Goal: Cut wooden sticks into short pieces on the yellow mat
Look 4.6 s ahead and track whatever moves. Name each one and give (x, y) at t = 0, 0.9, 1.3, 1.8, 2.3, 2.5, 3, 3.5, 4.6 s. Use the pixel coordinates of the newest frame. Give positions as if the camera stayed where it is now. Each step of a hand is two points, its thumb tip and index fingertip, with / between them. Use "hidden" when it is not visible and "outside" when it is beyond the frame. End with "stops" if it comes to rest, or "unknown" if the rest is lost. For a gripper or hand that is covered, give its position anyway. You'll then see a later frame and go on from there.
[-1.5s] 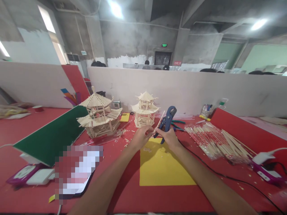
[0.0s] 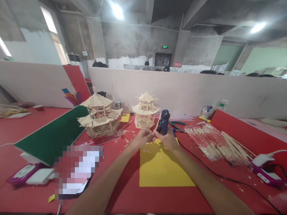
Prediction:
blue hand cutter: (164, 122) (167, 121) (167, 119) (158, 128) (155, 129) (154, 129) stops
thin wooden stick: (158, 124) (159, 123) (156, 122) (149, 117) (152, 118) stops
left hand: (156, 133)/(154, 139) (156, 134)/(155, 140) (153, 131)/(152, 136) (148, 125)/(146, 131) (149, 128)/(147, 132) (149, 128)/(146, 134) stops
right hand: (156, 131)/(157, 130) (156, 130)/(158, 130) (163, 123)/(158, 127) (160, 130)/(163, 138) (158, 134)/(162, 140) (157, 134)/(163, 141) (156, 136)/(163, 141) stops

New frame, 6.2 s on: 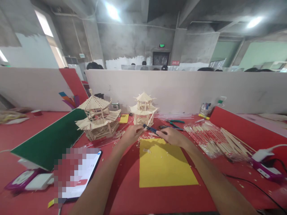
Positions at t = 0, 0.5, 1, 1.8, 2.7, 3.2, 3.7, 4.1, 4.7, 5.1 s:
blue hand cutter: (152, 130) (153, 129) (153, 130) (149, 135) (154, 130) (169, 120) (172, 118) (171, 119) stops
thin wooden stick: (150, 119) (151, 118) (150, 119) (145, 125) (150, 129) (157, 128) (159, 131) stops
left hand: (146, 130)/(143, 135) (142, 145)/(138, 148) (144, 151)/(137, 151) (144, 134)/(150, 128) (145, 142)/(146, 142) (152, 146)/(152, 144) (144, 154)/(145, 152) (143, 153)/(144, 153) (142, 151)/(144, 148) (140, 150)/(143, 149)
right hand: (156, 132)/(163, 140) (156, 132)/(162, 138) (155, 133)/(162, 139) (153, 137)/(157, 141) (158, 132)/(166, 138) (155, 127)/(159, 128) (159, 124)/(163, 125) (158, 126)/(162, 126) stops

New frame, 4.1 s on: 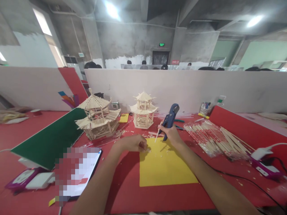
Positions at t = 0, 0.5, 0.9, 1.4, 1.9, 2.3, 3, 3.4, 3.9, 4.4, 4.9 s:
blue hand cutter: (171, 118) (170, 118) (170, 118) (169, 118) (169, 119) (169, 118) (170, 120) (173, 120) (163, 123) (160, 125) (167, 121)
thin wooden stick: (158, 131) (159, 132) (159, 132) (158, 133) (158, 133) (158, 133) (157, 131) (158, 130) (153, 126) (154, 126) (157, 124)
left hand: (143, 153)/(144, 152) (142, 150)/(144, 147) (140, 150)/(143, 148) (141, 151)/(146, 149) (143, 153)/(147, 150) (142, 152)/(145, 150) (154, 142)/(154, 140) (156, 140)/(154, 137) (155, 133)/(148, 130) (153, 135)/(149, 132) (153, 132)/(154, 131)
right hand: (158, 125)/(161, 125) (158, 125)/(161, 125) (158, 126)/(161, 125) (158, 126)/(161, 125) (157, 126)/(161, 126) (157, 126)/(161, 125) (157, 126)/(160, 124) (159, 125)/(161, 126) (153, 131)/(154, 131) (151, 133)/(154, 134) (154, 128)/(157, 129)

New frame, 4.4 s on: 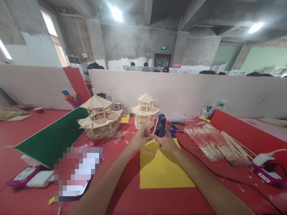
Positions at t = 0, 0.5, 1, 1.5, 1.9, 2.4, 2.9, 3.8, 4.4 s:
blue hand cutter: (161, 127) (169, 124) stops
thin wooden stick: (155, 128) (158, 125) stops
left hand: (154, 137)/(150, 133) (154, 134)/(155, 133) (153, 133)/(154, 133) (155, 133)/(155, 136) (156, 132)/(154, 136) (154, 134)/(154, 135) (155, 133)/(154, 137) (152, 133)/(154, 133) (151, 133)/(154, 135)
right hand: (153, 134)/(155, 136) (156, 129)/(159, 131) stops

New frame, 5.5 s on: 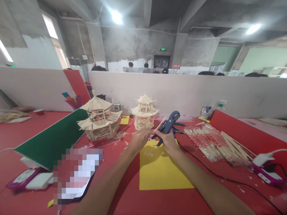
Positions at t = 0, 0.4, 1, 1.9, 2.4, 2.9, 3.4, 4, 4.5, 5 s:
blue hand cutter: (169, 124) (168, 124) (167, 124) (158, 127) (154, 131) stops
thin wooden stick: (159, 126) (160, 125) (158, 126) (144, 114) (149, 120) (150, 122) stops
left hand: (150, 134)/(154, 133) (153, 134)/(154, 137) (155, 134)/(154, 141) (143, 124)/(144, 128) (147, 128)/(147, 132) (147, 130)/(144, 136) (147, 130)/(144, 136) (147, 131)/(144, 136) (148, 131)/(145, 133) (149, 131)/(146, 136)
right hand: (155, 130)/(158, 131) (155, 130)/(158, 131) (154, 131)/(156, 133) (159, 130)/(161, 137) (156, 135)/(162, 142) (155, 136)/(162, 142) (154, 136)/(162, 142) (154, 137)/(163, 142) (157, 135)/(164, 143) (157, 136)/(162, 142)

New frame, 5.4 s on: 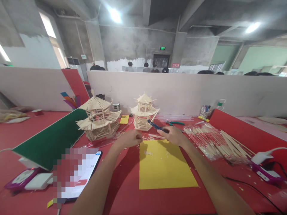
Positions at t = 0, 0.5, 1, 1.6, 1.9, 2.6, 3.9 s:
blue hand cutter: (157, 127) (154, 130) (151, 134) (149, 136) (147, 134) (162, 124) (168, 121)
thin wooden stick: (154, 117) (152, 120) (147, 125) (145, 127) (145, 126) (155, 131) (159, 131)
left hand: (143, 141)/(140, 143) (144, 157)/(141, 156) (145, 135)/(150, 129) (144, 138)/(149, 133) (145, 136)/(148, 132) (151, 145)/(151, 144) (139, 152)/(145, 152)
right hand: (158, 131)/(164, 137) (156, 134)/(161, 139) (153, 139)/(159, 143) (151, 140)/(158, 144) (150, 139)/(158, 143) (154, 132)/(155, 133) (157, 128)/(160, 128)

